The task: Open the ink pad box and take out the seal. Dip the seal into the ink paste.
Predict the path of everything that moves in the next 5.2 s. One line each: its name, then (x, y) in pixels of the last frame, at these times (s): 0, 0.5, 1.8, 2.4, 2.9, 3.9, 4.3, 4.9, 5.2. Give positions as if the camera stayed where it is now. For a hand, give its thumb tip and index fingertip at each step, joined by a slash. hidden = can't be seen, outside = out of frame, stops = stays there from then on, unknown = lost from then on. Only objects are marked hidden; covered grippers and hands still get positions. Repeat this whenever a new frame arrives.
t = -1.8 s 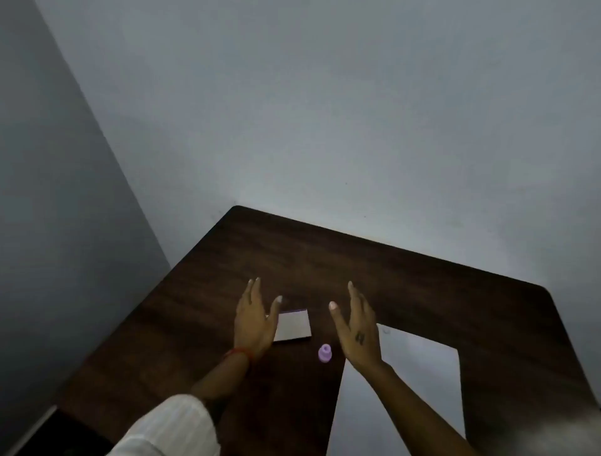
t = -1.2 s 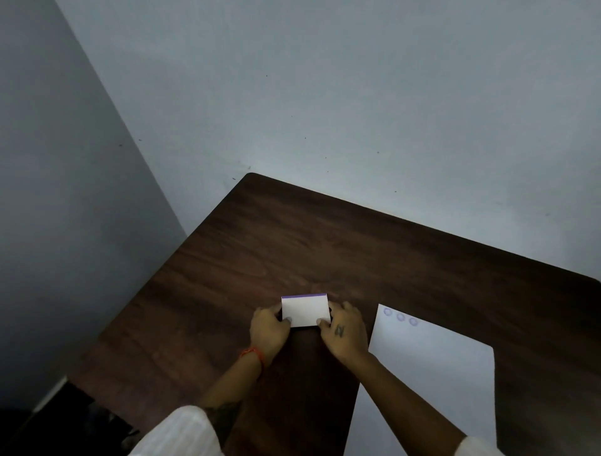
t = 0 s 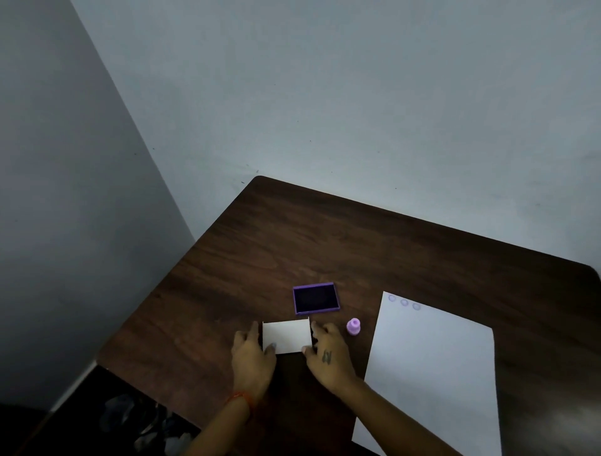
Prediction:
small lilac seal stamp: (354, 325) (355, 324) (370, 310) (384, 305) (384, 294) (327, 288) (305, 301) (311, 291) (309, 294)
round lilac seal cap: (353, 331) hidden (353, 311) (349, 331) stops
left hand: (273, 342)/(255, 318) (345, 329)/(342, 300) (358, 322)/(356, 309) (356, 328)/(354, 323) (330, 317)/(327, 296) (308, 308)/(297, 277) stops
right hand: (303, 345)/(309, 318) (349, 315)/(357, 305) (372, 311)/(365, 305) (390, 313)/(379, 303) (391, 303)/(375, 289) (324, 288)/(323, 280) (308, 301)/(302, 287) (313, 286)/(310, 286) (314, 293)/(309, 284)

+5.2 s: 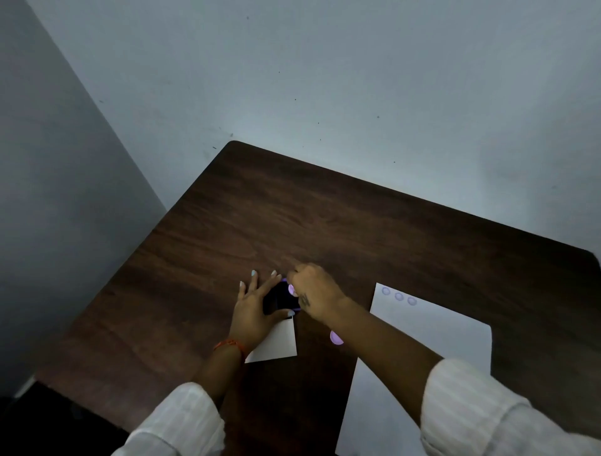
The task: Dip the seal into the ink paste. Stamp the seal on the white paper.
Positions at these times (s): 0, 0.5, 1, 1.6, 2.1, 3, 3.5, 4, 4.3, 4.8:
small lilac seal stamp: (293, 290) (294, 297) (291, 299) (285, 295) (294, 293) (297, 296) (295, 300) (338, 292) (442, 330) (480, 330)
left hand: (291, 307)/(279, 269) (290, 306)/(279, 269) (290, 306)/(279, 269) (289, 305)/(278, 271) (292, 306)/(278, 269) (291, 306)/(278, 269) (290, 306)/(278, 269) (292, 306)/(278, 267) (330, 306)/(313, 265) (398, 331)/(391, 280)
right hand: (298, 289)/(293, 278) (296, 297)/(291, 286) (296, 296)/(288, 286) (289, 300)/(286, 279) (295, 287)/(296, 283) (300, 297)/(296, 282) (299, 300)/(293, 285) (335, 297)/(331, 285) (444, 341)/(426, 326) (481, 337)/(464, 323)

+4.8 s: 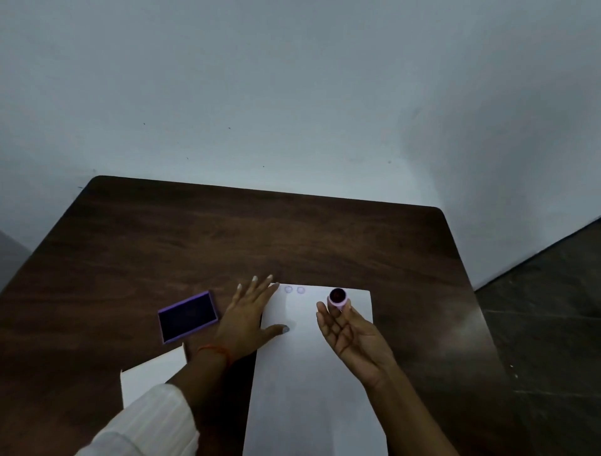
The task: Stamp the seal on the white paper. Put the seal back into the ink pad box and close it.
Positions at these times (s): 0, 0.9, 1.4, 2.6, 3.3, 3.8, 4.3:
small lilac seal stamp: (338, 299) (316, 287) (312, 290) (324, 280) (300, 351) (286, 344) (239, 353)
left hand: (288, 322)/(276, 276) (290, 322)/(275, 277) (290, 322)/(274, 276) (288, 315)/(270, 273) (241, 360)/(227, 322) (240, 350)/(236, 334) (239, 358)/(237, 336)
right hand: (340, 305)/(325, 296) (314, 287)/(314, 283) (306, 293)/(313, 279) (321, 280)/(320, 280) (302, 354)/(294, 346) (281, 345)/(281, 336) (229, 350)/(232, 340)

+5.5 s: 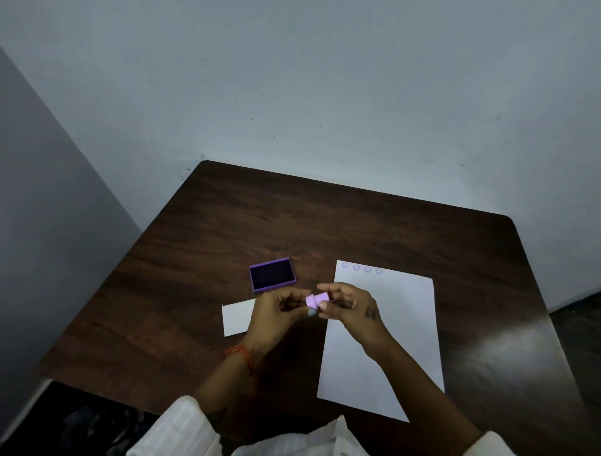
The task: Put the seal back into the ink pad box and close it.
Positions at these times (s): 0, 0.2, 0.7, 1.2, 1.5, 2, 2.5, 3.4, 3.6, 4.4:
white ink pad lid: (244, 316) (244, 316) (244, 316) (244, 316) (244, 316) (248, 314) (262, 285) (276, 285) (275, 286) (274, 281)
left hand: (317, 303)/(317, 295) (316, 304)/(317, 294) (312, 302)/(311, 287) (301, 311)/(295, 288) (278, 300)/(270, 278) (243, 319)/(219, 306) (254, 292)/(233, 277) (270, 292)/(253, 278) (268, 293)/(254, 279) (254, 283)/(248, 281)
right hand: (316, 296)/(317, 285) (316, 296)/(317, 288) (307, 294)/(312, 287) (308, 291)/(310, 296) (294, 285)/(308, 266) (262, 316)/(269, 292) (274, 286)/(282, 266) (285, 285)/(296, 269) stops

